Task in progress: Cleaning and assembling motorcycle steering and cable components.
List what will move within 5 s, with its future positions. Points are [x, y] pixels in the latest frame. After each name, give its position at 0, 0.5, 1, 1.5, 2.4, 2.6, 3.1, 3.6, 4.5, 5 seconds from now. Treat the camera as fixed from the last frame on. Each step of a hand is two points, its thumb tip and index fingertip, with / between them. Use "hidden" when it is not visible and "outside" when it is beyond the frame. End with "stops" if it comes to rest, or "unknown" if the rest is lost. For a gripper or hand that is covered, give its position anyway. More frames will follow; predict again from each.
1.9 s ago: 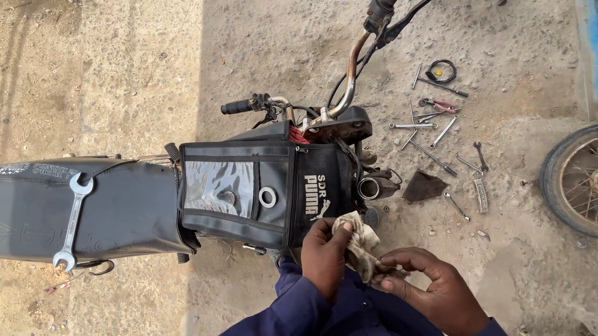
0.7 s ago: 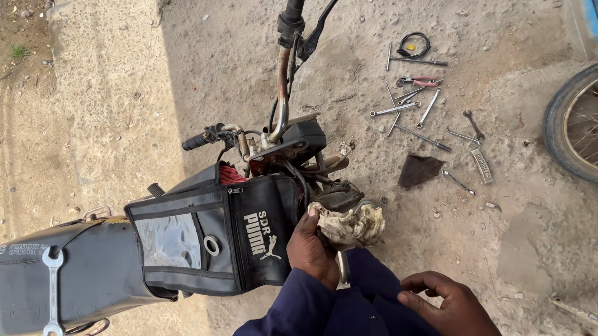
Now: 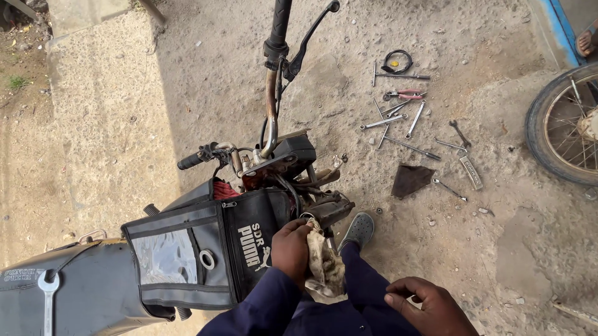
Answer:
dirty cream cloth rag: [323, 261] [295, 274] [315, 224] [313, 219] [310, 252] [309, 259] [303, 237] [316, 244] [401, 277] [454, 318]
left hand: [303, 224]/[309, 218] [313, 239]/[316, 230] [309, 234]/[310, 224] [313, 223]/[309, 215] [319, 212]/[310, 210] [314, 207]/[306, 207] [302, 208]/[289, 209] [316, 220]/[314, 210] [370, 267]/[388, 264] outside/[401, 298]
right hand: [387, 296]/[391, 293] [380, 291]/[383, 288] [398, 289]/[401, 287] [389, 284]/[391, 281] [391, 288]/[395, 286] [391, 291]/[396, 288] [403, 294]/[407, 292] [392, 292]/[397, 289] [437, 278]/[389, 250] [501, 296]/outside

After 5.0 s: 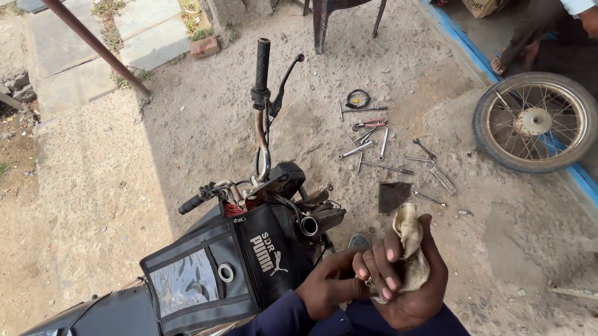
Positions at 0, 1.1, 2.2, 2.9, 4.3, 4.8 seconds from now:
dirty cream cloth rag: [409, 250] [322, 276] [436, 261] outside [453, 240] hidden
left hand: [375, 290]/[377, 263] [275, 253]/[348, 252] [411, 257]/[441, 263] outside [449, 273]/[430, 271] [352, 265]/[323, 281]
right hand: [428, 219]/[394, 256] [328, 286]/[322, 258] [452, 270]/[412, 237] [549, 226]/[543, 200] [453, 231]/[430, 230] [467, 216]/[457, 213]

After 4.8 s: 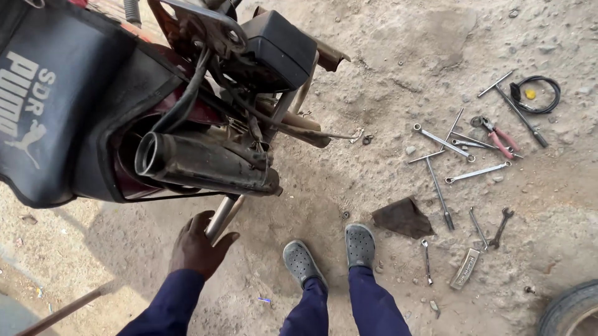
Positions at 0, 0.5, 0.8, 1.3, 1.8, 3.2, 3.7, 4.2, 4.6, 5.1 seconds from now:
long black control cable: [288, 128] [288, 128] [288, 128] [288, 128] [314, 115] [338, 98] [304, 139] [289, 178] [299, 168] [299, 168]
left hand: [237, 238]/[203, 215] [235, 224]/[212, 210] [249, 220]/[227, 215] [248, 208]/[235, 203] [229, 202]/[212, 200] [218, 198]/[214, 198] [213, 203]/[214, 200] [240, 212]/[217, 205] [320, 163]/[318, 156] [343, 139]/[316, 134]
right hand: [410, 327]/[410, 312] [365, 233]/[365, 220] [318, 186]/[319, 174] [331, 111]/[339, 104] [324, 154]/[331, 126] [363, 101]/[370, 89] [319, 157]/[328, 146] [300, 187]/[299, 182] [376, 95]/[371, 92] [349, 117]/[340, 116]

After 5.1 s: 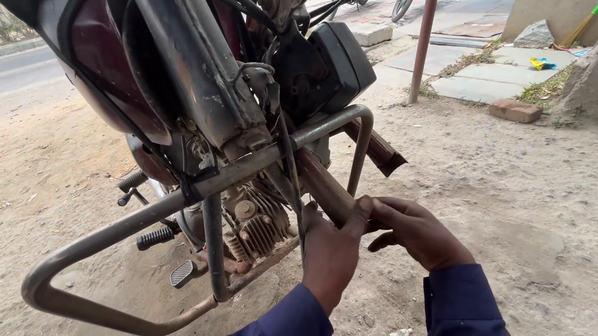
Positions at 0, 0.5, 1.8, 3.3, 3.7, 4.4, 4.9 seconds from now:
left hand: [370, 203]/[329, 206] [334, 194]/[330, 194] [328, 193]/[321, 197] [328, 193]/[325, 198] [331, 195]/[330, 200] stops
right hand: [383, 198]/[368, 204] [354, 235]/[339, 227] [346, 207]/[344, 205] [359, 212]/[361, 211] [353, 218]/[354, 212] [350, 214]/[358, 220] [355, 220]/[358, 217]

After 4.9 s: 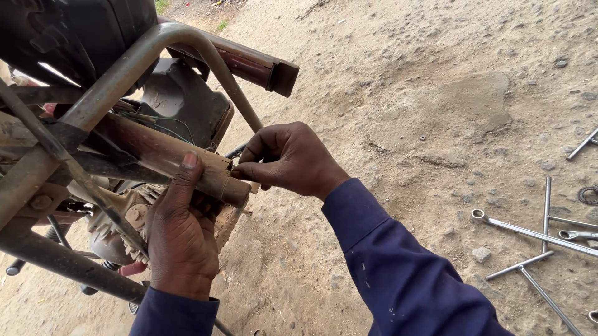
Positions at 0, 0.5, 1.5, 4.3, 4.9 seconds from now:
right hand: [242, 171]/[247, 165] [238, 164]/[243, 161] [260, 162]/[257, 157] [222, 161]/[243, 138] [136, 152]/[160, 158]

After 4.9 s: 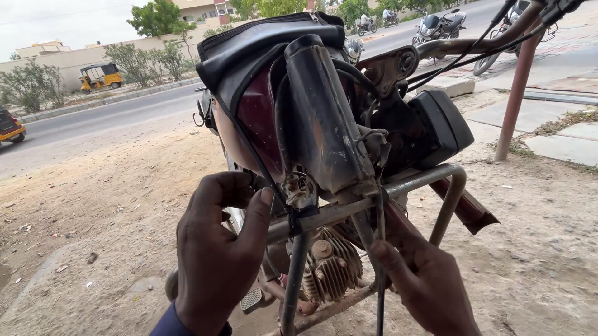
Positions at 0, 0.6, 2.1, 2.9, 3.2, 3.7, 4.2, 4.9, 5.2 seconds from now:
left hand: [266, 192]/[252, 184] [293, 184]/[266, 147] [248, 116]/[262, 162] [267, 126]/[270, 170] [268, 126]/[271, 170] [271, 129]/[273, 170] [275, 129]/[276, 171] [272, 137]/[271, 175] [266, 145]/[266, 182]
right hand: [400, 236]/[398, 242] [430, 183]/[441, 165] [355, 227]/[368, 200] [390, 254]/[340, 195] [404, 255]/[353, 192] [391, 257]/[346, 191] [400, 253]/[354, 189] [351, 213]/[366, 204] [352, 208]/[363, 222]

